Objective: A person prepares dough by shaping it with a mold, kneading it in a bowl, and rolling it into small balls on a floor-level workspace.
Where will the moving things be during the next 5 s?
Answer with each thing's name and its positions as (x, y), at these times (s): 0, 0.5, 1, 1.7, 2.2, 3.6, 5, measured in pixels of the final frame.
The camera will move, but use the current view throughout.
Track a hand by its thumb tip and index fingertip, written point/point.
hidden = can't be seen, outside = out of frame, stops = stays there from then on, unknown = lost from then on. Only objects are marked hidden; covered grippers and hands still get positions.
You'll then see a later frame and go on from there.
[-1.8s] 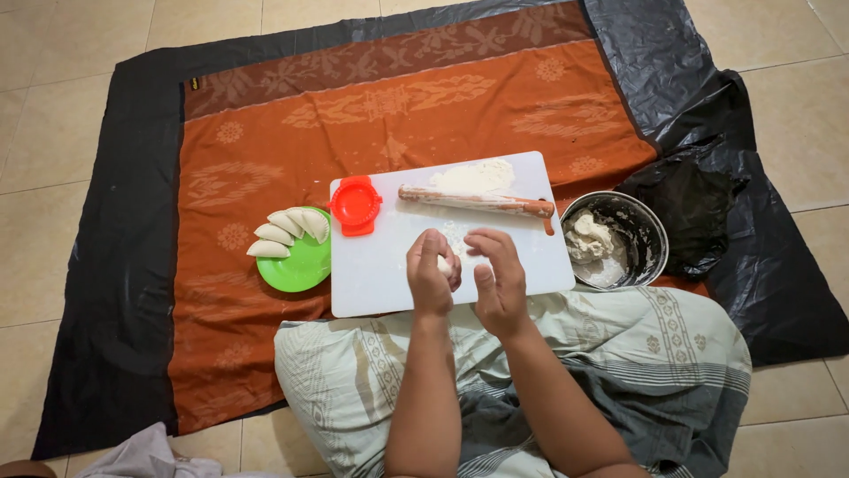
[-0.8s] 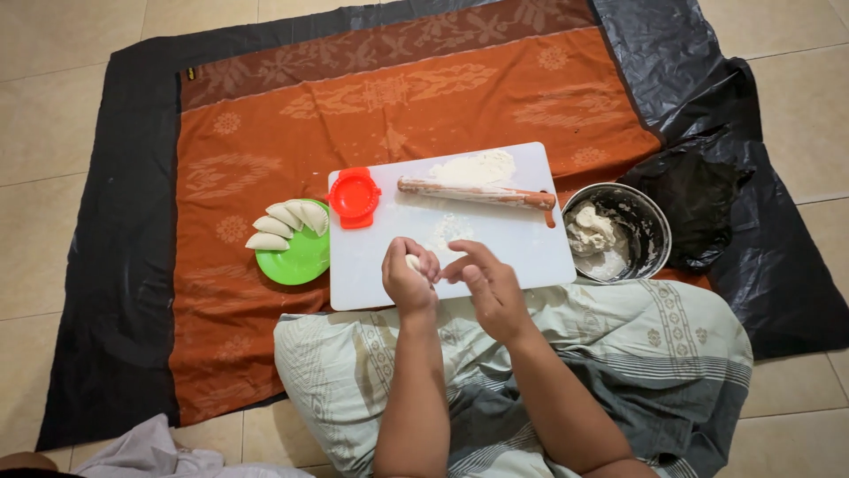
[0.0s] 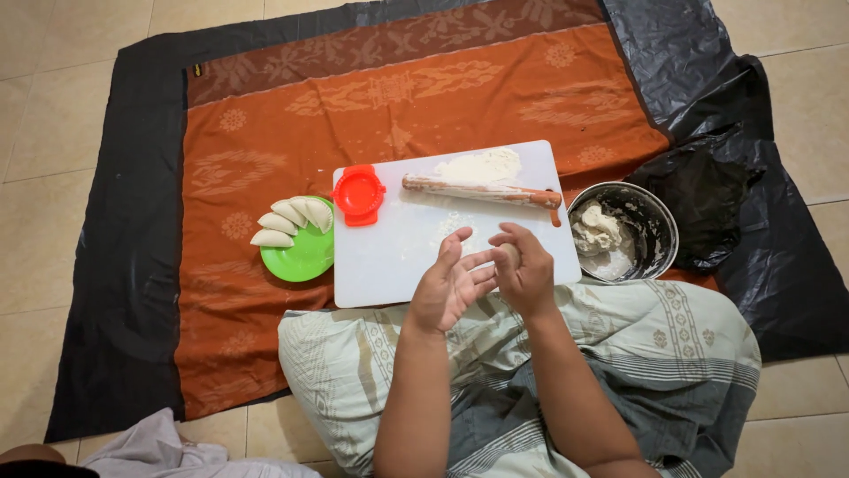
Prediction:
small white dough ball: (511, 255) (498, 250) (444, 275) (517, 258) (445, 273) hidden (534, 267)
left hand: (453, 240)/(467, 229) (469, 240)/(473, 224) (424, 241)/(448, 265) (497, 249)/(485, 227) (434, 237)/(452, 262) (462, 240)/(468, 241) (499, 253)/(482, 243)
right hand: (493, 250)/(495, 229) (520, 232)/(523, 216) (475, 284)/(474, 233) (554, 235)/(532, 228) (499, 287)/(479, 248) (489, 270)/(465, 257) (515, 243)/(521, 265)

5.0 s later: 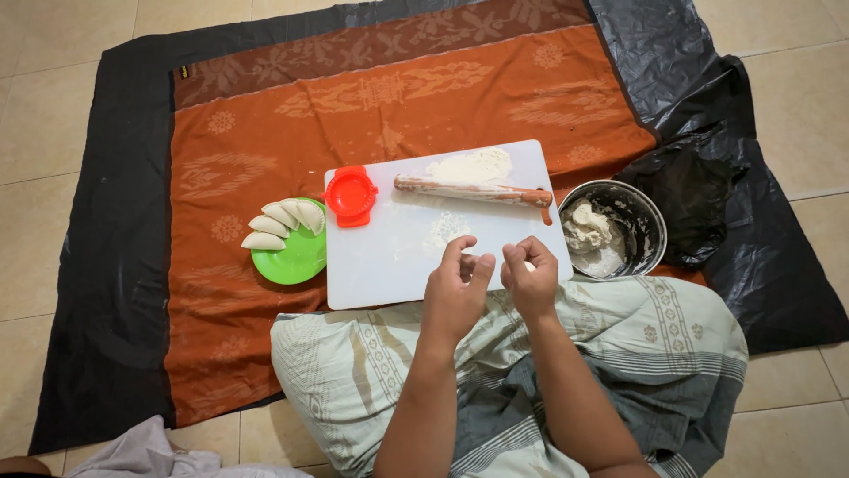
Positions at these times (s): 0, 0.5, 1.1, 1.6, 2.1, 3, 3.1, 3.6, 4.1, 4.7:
small white dough ball: (528, 267) (414, 267) (524, 277) (409, 270) (421, 268) (440, 265) (474, 274) (501, 272) (449, 274) (485, 258)
left hand: (494, 253)/(476, 243) (424, 241)/(428, 255) (472, 253)/(475, 249) (417, 242)/(415, 243) (465, 253)/(455, 232) (449, 242)/(458, 255) (461, 242)/(463, 242) (490, 259)/(480, 239) (430, 246)/(450, 255) (483, 254)/(478, 235)
right hand: (509, 243)/(515, 264) (479, 272)/(458, 254) (502, 258)/(524, 268) (489, 280)/(453, 260) (501, 257)/(480, 253) (482, 269)/(466, 250) (486, 264)/(467, 246) (526, 240)/(505, 234) (488, 275)/(467, 247) (522, 248)/(501, 230)

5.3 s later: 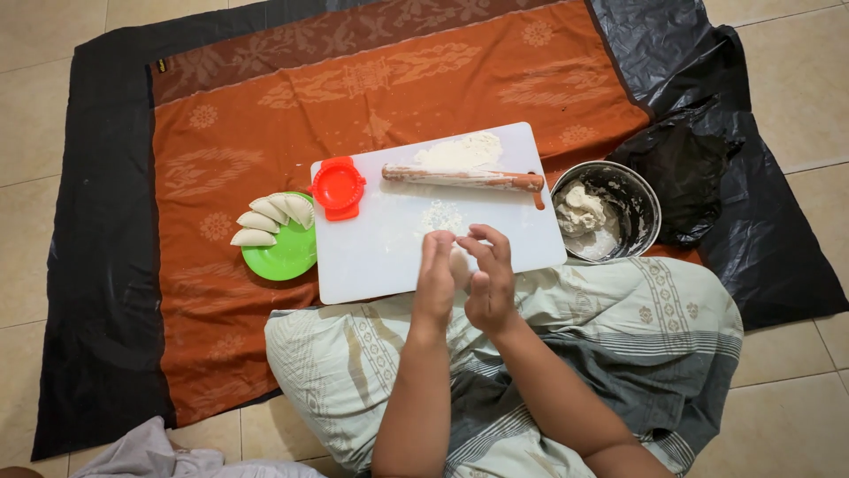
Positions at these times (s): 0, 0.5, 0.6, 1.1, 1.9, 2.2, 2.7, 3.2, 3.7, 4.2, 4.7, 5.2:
small white dough ball: (459, 264) (495, 256) (472, 244) (438, 267) (438, 271) (439, 272) (521, 256) (436, 263) (511, 264) (484, 260) (458, 257) (433, 254)
left hand: (441, 233)/(452, 236) (462, 241)/(461, 231) (472, 243)/(465, 225) (425, 233)/(439, 257) (428, 231)/(429, 229) (423, 230)/(434, 261) (471, 243)/(469, 235) (426, 229)/(438, 248) (456, 237)/(468, 239) (412, 232)/(416, 235) (441, 232)/(461, 227) (419, 228)/(430, 230)
right hand: (484, 274)/(454, 236) (510, 223)/(502, 218) (509, 230)/(495, 210) (475, 263)/(455, 236) (464, 264)/(450, 225) (468, 272)/(451, 245) (495, 238)/(510, 240) (474, 271)/(454, 250) (487, 248)/(492, 256) (481, 261)/(456, 234) (505, 246)/(478, 234) (481, 251)/(475, 215)

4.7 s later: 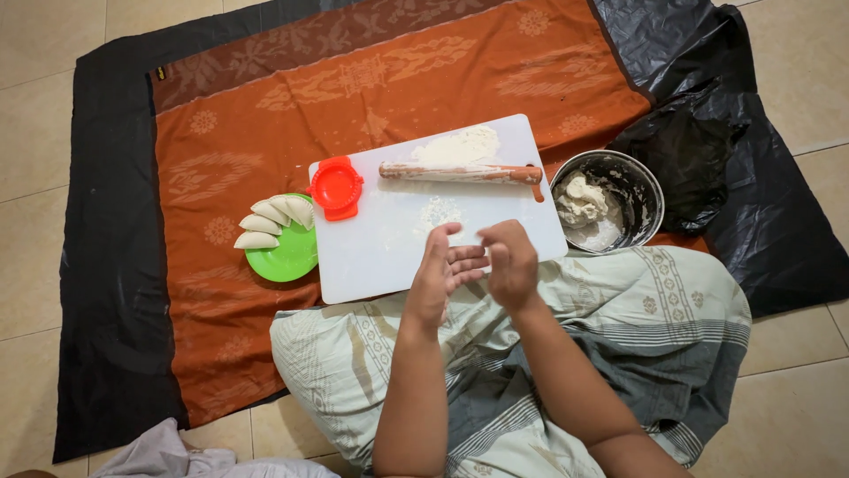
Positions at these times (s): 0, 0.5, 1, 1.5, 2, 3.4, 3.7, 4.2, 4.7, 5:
small white dough ball: (456, 254) (431, 252) (464, 255) (497, 258) (434, 274) hidden (514, 267) (437, 246) (442, 267) (510, 253)
left hand: (436, 230)/(458, 224) (416, 227)/(427, 228) (448, 232)/(457, 222) (479, 249)/(472, 233) (427, 242)/(440, 267) (427, 236)/(433, 242) (478, 258)/(489, 245) (448, 236)/(439, 221) (422, 235)/(441, 248) (499, 259)/(490, 232)
right hand: (501, 242)/(475, 231) (476, 248)/(471, 212) (464, 255)/(454, 250) (516, 225)/(498, 226) (464, 270)/(457, 251) (473, 277)/(450, 253) (527, 232)/(519, 243) (509, 249)/(473, 228) (494, 269)/(459, 255) (526, 234)/(510, 237)

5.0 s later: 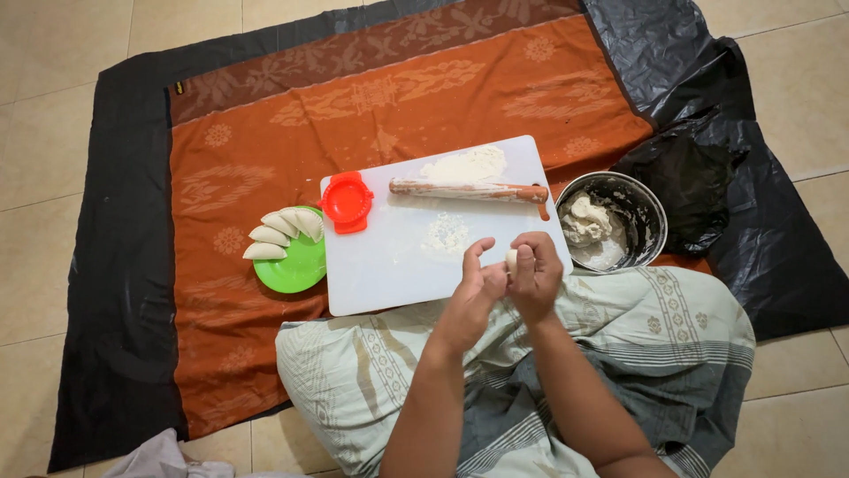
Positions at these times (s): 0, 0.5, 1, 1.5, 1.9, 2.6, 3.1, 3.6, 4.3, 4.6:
small white dough ball: (512, 263) (516, 272) (432, 271) (483, 271) (531, 270) (431, 277) (521, 277) (417, 272) (476, 271) (497, 270)
left hand: (502, 268)/(493, 242) (482, 258)/(474, 245) (453, 249)/(447, 267) (440, 247)/(470, 242) (441, 250)/(474, 241) (456, 254)/(453, 279) (489, 262)/(480, 248) (430, 247)/(430, 256) (458, 256)/(473, 248) (475, 258)/(466, 240)
right hand: (528, 245)/(512, 248) (529, 233)/(521, 243) (480, 272)/(470, 256) (483, 268)/(466, 257) (500, 254)/(515, 275) (475, 277)/(472, 252) (510, 247)/(511, 264) (481, 274)/(448, 263) (501, 250)/(503, 270) (517, 242)/(500, 243)

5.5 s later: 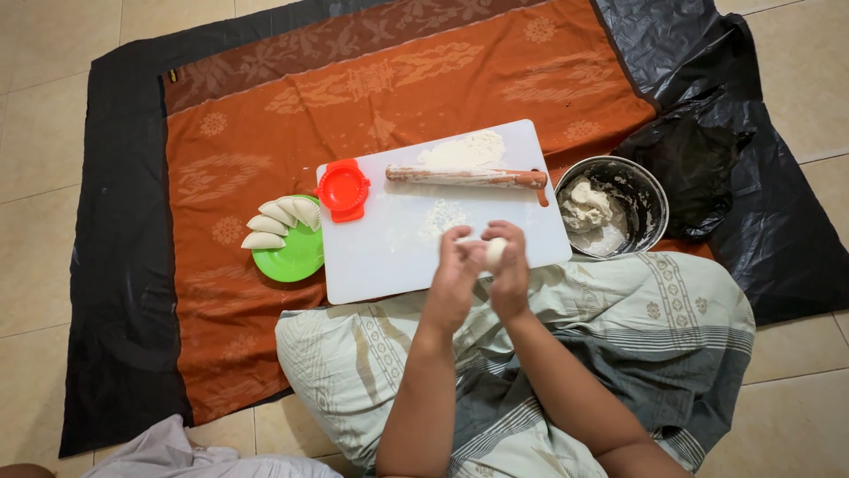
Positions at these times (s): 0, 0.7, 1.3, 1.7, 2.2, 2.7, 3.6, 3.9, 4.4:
small white dough ball: (490, 252) (410, 262) (502, 255) (501, 256) (446, 268) (490, 264) (437, 263) (477, 254) (478, 258)
left hand: (483, 246)/(472, 227) (419, 235)/(425, 243) (477, 251)/(464, 223) (467, 246)/(456, 233) (410, 237)/(439, 243) (483, 241)/(465, 227) (457, 238)/(454, 263) (477, 241)/(476, 228) (493, 252)/(482, 239)
right hand: (514, 242)/(482, 231) (501, 255)/(466, 234) (510, 232)/(498, 241) (511, 228)/(512, 230) (494, 249)/(490, 230) (499, 242)/(482, 253) (497, 251)/(483, 240) (489, 246)/(476, 236) (522, 229)/(497, 223)

